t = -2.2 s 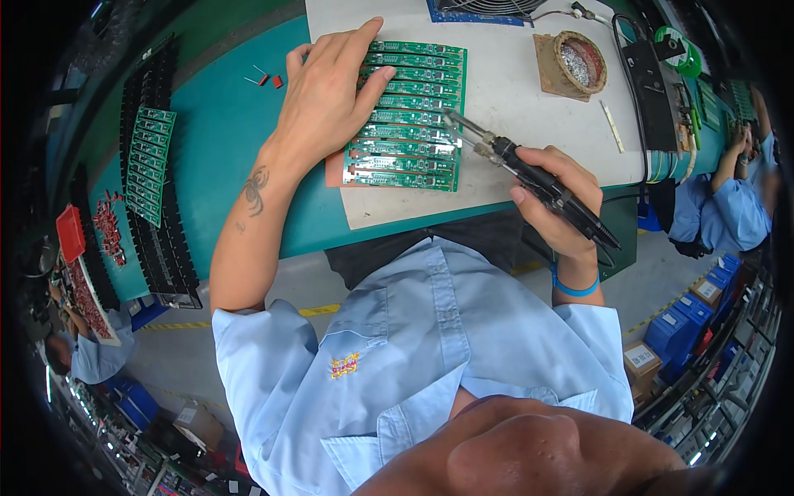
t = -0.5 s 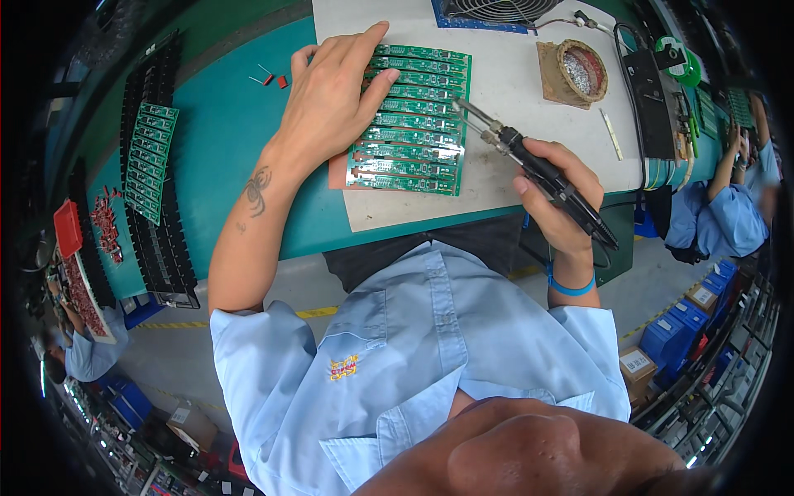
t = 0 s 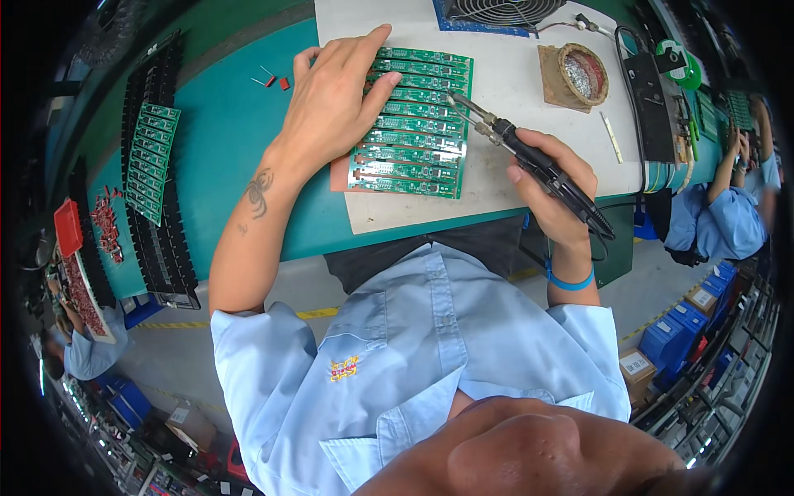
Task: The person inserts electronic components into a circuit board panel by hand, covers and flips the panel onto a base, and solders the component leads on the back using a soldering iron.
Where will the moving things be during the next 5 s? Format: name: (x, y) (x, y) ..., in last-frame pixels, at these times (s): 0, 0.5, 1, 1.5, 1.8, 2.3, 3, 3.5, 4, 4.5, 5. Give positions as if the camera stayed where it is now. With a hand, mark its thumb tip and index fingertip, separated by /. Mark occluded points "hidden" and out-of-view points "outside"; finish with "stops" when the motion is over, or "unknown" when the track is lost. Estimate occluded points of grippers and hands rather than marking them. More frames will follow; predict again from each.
green circuit board panel: (411, 123) (411, 123) (411, 123) (411, 123) (411, 123) (411, 123) (411, 123) (420, 142) stops
black soldering iron: (536, 165) (534, 164) (604, 151) (543, 151) (540, 149) (539, 149) (612, 154) (548, 163) (544, 160) (548, 165) (605, 142)
orange base plate with black strips: (339, 176) (339, 176) (339, 176) (339, 176) (339, 176) (339, 176) (339, 176) (349, 192) (355, 197) stops
right hand: (512, 176)/(518, 133) (510, 176)/(515, 134) (580, 156)/(608, 132) (520, 164)/(530, 121) (514, 160)/(519, 120) (513, 160)/(517, 117) (578, 157)/(610, 127) (522, 176)/(531, 133) (518, 171)/(525, 129) (526, 173)/(533, 133) (584, 141)/(610, 119)

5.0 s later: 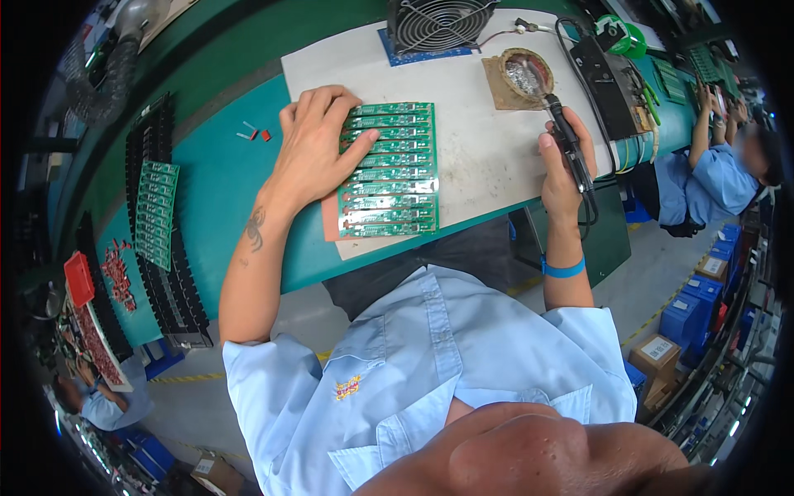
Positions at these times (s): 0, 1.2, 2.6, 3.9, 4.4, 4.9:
green circuit board panel: (388, 170) (388, 139) (365, 126) outside stops
black soldering iron: (563, 134) (575, 129) (547, 94) (550, 101) (541, 84) (544, 94)
orange base plate with black strips: (330, 219) (330, 219) (330, 219) (330, 219) (380, 176) (368, 174)
left hand: (369, 132)/(357, 104) (371, 101)/(365, 68) (306, 91)/(312, 76) (228, 28)/(226, 31) (338, 183)/(330, 175) (285, 134)/(270, 109)
right hand: (543, 138)/(564, 111) (568, 130)/(583, 110) (559, 117)/(541, 102) (555, 131)/(554, 103) (560, 115)/(532, 92) (657, 469)/outside

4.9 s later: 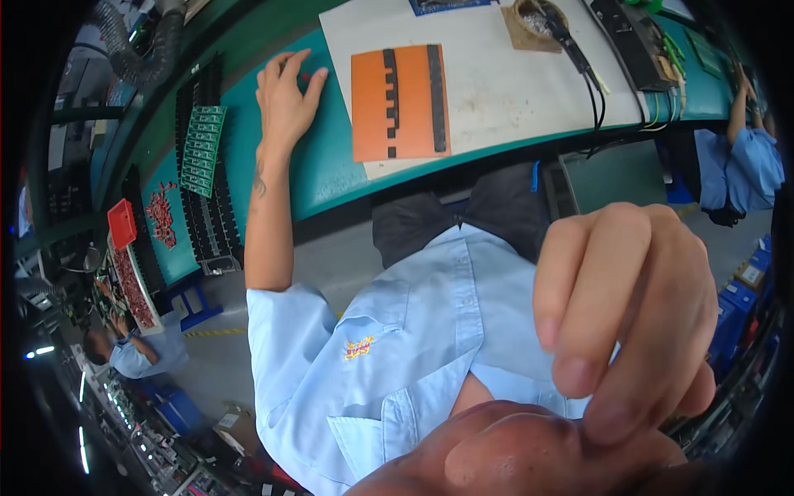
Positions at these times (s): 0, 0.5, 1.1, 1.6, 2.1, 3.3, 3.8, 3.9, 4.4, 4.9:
left hand: (329, 77)/(316, 56) (324, 74)/(320, 63) (316, 74)/(318, 62) (312, 75)/(312, 57) (309, 77)/(304, 60) (172, 169)/(167, 176) (170, 170)/(167, 181) (165, 169)/(162, 181) (148, 160)/(153, 179) (333, 67)/(317, 78)
right hand: (691, 407)/(619, 440) (668, 382)/(608, 429) (634, 336)/(594, 386) (645, 316)/(602, 361) (515, 114)/(504, 101) (494, 95)/(496, 75) (495, 96)/(496, 74) (495, 98)/(496, 76) (485, 103)/(483, 84) (480, 106)/(479, 90)

